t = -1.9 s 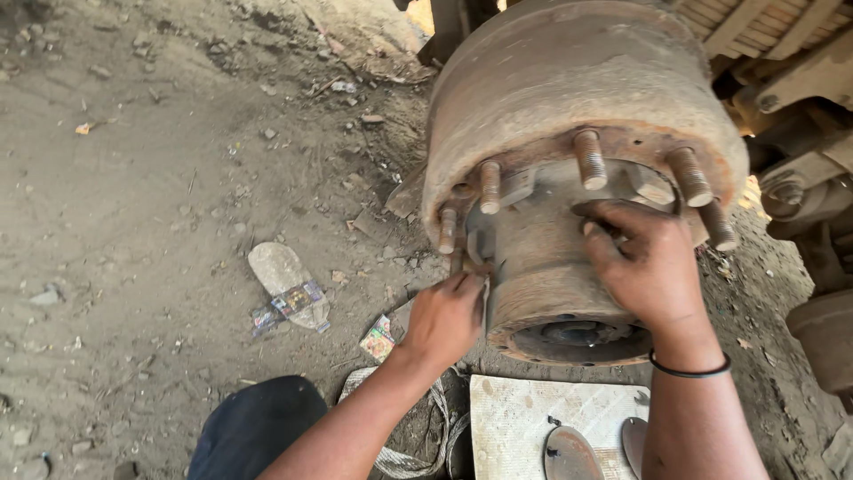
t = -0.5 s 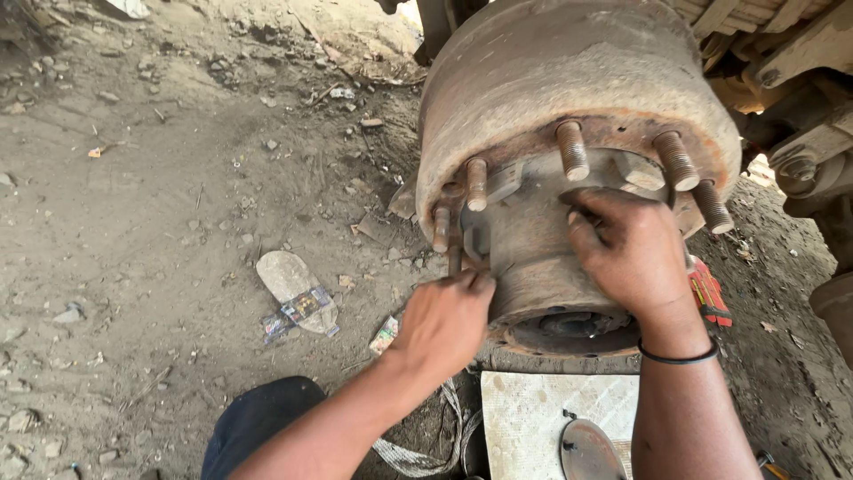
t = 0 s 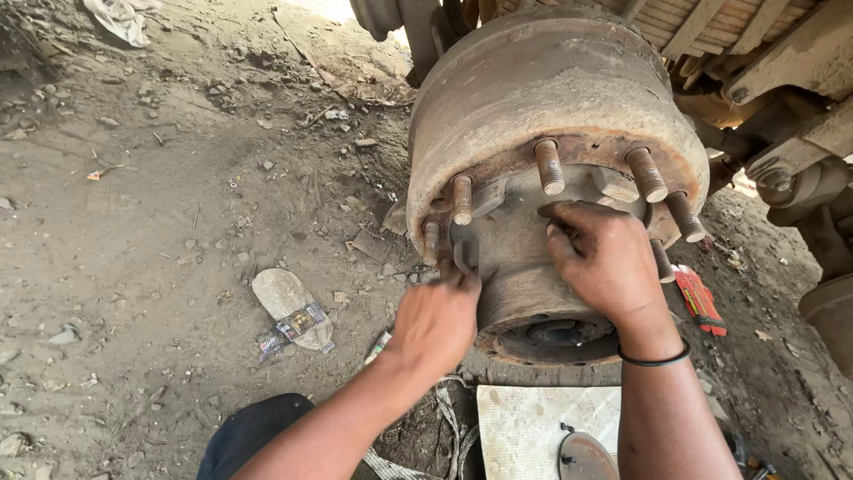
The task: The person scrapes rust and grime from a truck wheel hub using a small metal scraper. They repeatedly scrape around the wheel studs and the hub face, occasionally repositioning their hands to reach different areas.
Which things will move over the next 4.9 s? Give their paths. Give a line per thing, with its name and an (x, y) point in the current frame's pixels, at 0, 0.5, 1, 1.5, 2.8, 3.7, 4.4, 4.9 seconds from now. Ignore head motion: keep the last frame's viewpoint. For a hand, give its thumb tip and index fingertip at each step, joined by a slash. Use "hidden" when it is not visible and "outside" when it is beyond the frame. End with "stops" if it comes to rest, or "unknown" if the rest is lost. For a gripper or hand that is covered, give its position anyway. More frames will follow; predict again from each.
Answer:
small flat metal scraper blade: hidden hidden hidden hidden hidden hidden (507, 231) (503, 193)
left hand: (438, 291)/(463, 269) (435, 281)/(459, 265) (461, 255)/(479, 245) (469, 248)/(482, 237) (460, 259)/(481, 229) (472, 262)/(477, 246) (503, 248)/(497, 239) (501, 186)/(499, 182)
right hand: (553, 235)/(554, 211) (552, 236)/(549, 212) (551, 237)/(546, 213) (552, 234)/(545, 212) (553, 234)/(550, 211) (553, 232)/(550, 209) (542, 241)/(545, 221) (535, 240)/(537, 236)

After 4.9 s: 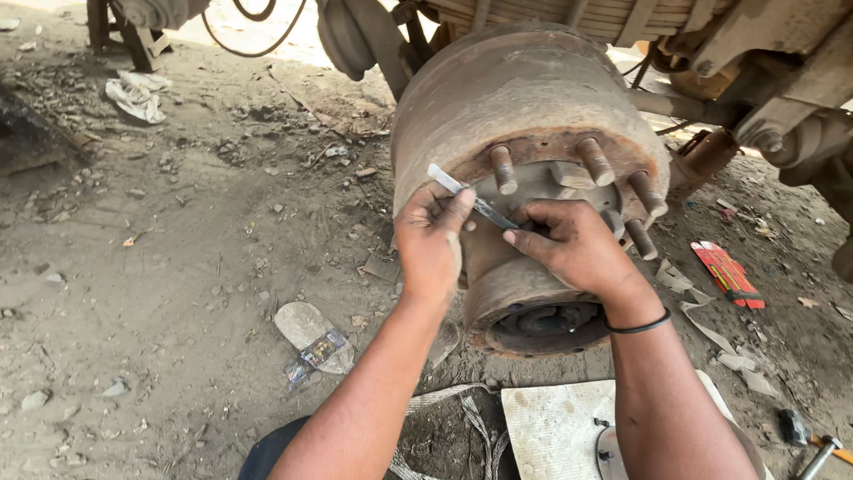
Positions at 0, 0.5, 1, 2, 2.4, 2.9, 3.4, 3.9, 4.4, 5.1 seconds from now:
small flat metal scraper blade: (473, 200) hidden hidden (492, 208) (508, 204) (504, 200) (483, 217) (493, 211) (482, 218) (486, 216)
left hand: (469, 193)/(467, 191) (456, 233)/(458, 220) (441, 206)/(423, 210) stops
right hand: (510, 238)/(514, 234) (600, 221)/(605, 226) (515, 188)/(524, 189) (499, 218)/(499, 209) (505, 217)/(511, 209) (503, 215)/(505, 208) (494, 227)/(494, 215) (492, 220)/(497, 211) (490, 227)/(488, 220) (504, 217)/(507, 213)

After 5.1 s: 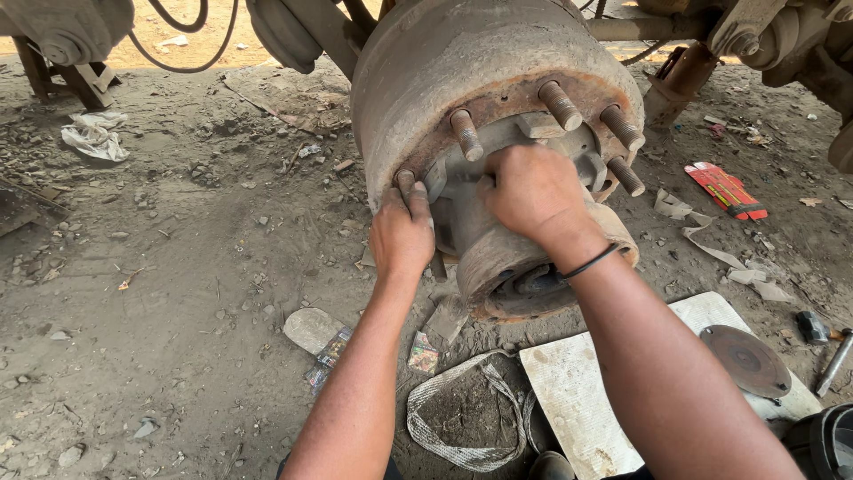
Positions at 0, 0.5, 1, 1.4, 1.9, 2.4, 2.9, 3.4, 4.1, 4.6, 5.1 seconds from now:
small flat metal scraper blade: (463, 186) (466, 184) (501, 139) (510, 145) hidden hidden hidden hidden hidden hidden hidden
right hand: (481, 184)/(483, 178) (477, 191)/(480, 182) (500, 156)/(507, 160) (513, 148)/(517, 150) (503, 163)/(510, 161) (513, 152)/(517, 151) (547, 147)/(552, 146) (544, 158)/(547, 152) (533, 164)/(536, 152) (547, 163)/(549, 159) (560, 167)/(561, 165)

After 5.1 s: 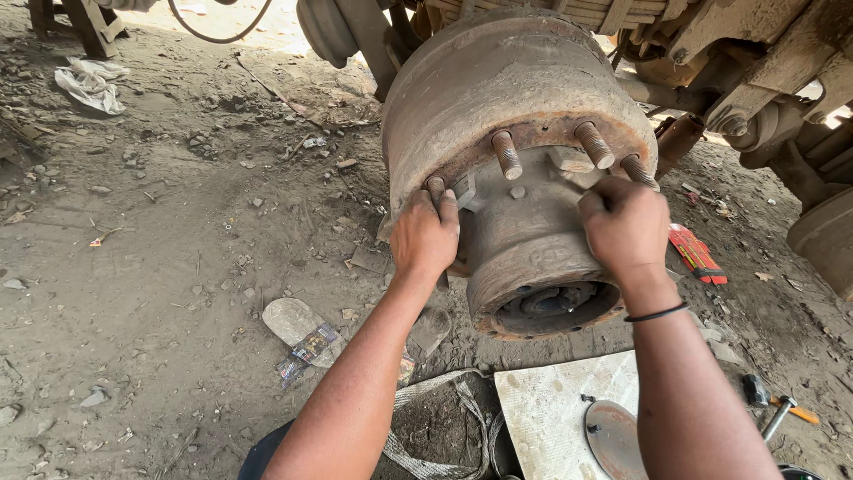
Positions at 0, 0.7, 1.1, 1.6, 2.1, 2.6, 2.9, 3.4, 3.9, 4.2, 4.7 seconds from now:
small flat metal scraper blade: hidden (587, 202) (595, 201) (596, 203) (568, 187) (567, 187) (546, 194) (554, 204) (569, 187) (573, 184) (560, 191)
right hand: (576, 201)/(576, 200) (585, 211)/(589, 206) (594, 216)/(598, 213) (595, 219)/(599, 218) (568, 205)/(573, 204) (564, 204)/(566, 204) (556, 207)/(558, 201) (567, 210)/(572, 212) (574, 200)/(584, 204) (579, 195)/(586, 193) (586, 201)/(584, 196)

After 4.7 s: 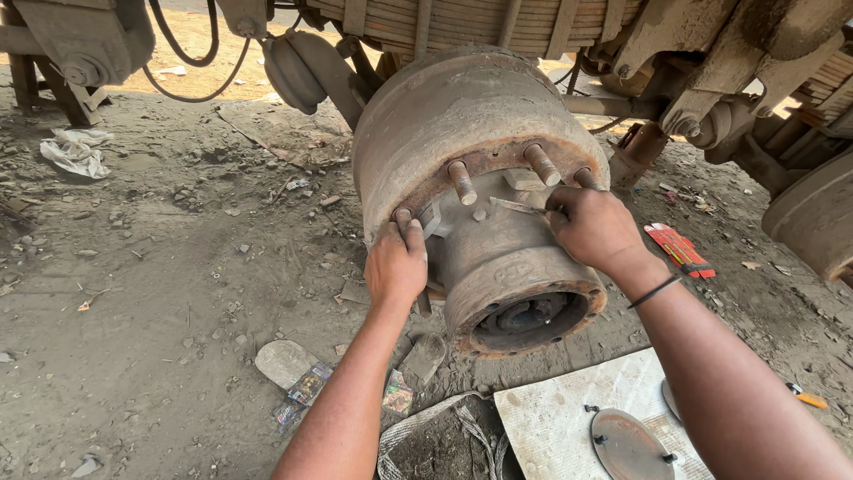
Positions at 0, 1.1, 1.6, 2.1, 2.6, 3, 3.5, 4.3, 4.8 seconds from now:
small flat metal scraper blade: (525, 208) (534, 216) (519, 240) (532, 223) (532, 212) (522, 228) (526, 212) (507, 218) (538, 227)
right hand: (550, 215)/(548, 210) (562, 232)/(559, 225) (551, 234)/(541, 229) (563, 233)/(550, 230) (564, 229)/(546, 225) (552, 236)/(541, 229) (545, 228)/(533, 225) (525, 228)/(523, 227) (538, 228)/(536, 225)

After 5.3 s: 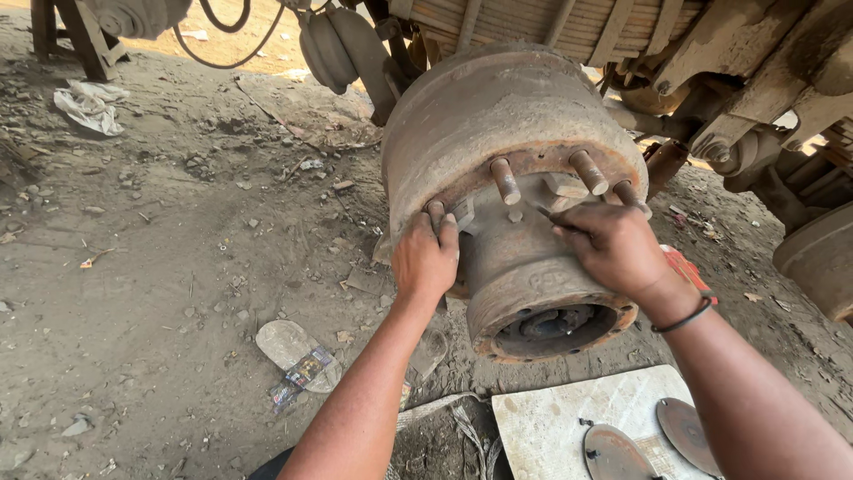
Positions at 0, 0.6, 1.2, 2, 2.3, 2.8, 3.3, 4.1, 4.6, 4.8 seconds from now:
small flat metal scraper blade: (548, 215) (549, 213) (542, 212) (500, 212) (511, 222) (505, 256) (498, 263) (516, 234) (556, 245) (539, 261)
left hand: (449, 216)/(436, 227) (449, 217)/(434, 228) (446, 216)/(432, 225) (444, 219)/(427, 230) (444, 218)/(427, 229) (438, 229)/(431, 235) (454, 292)/(448, 281) (500, 330)/(454, 283) (503, 335)/(443, 279) (505, 336)/(443, 279)
right hand: (563, 233)/(561, 223) (564, 224)/(562, 216) (557, 218)/(559, 208) (512, 214)/(515, 210) (522, 224)/(527, 223) (513, 245)/(515, 238) (511, 252)/(520, 247) (534, 242)/(538, 251) (597, 239)/(596, 242) (572, 250)/(577, 261)

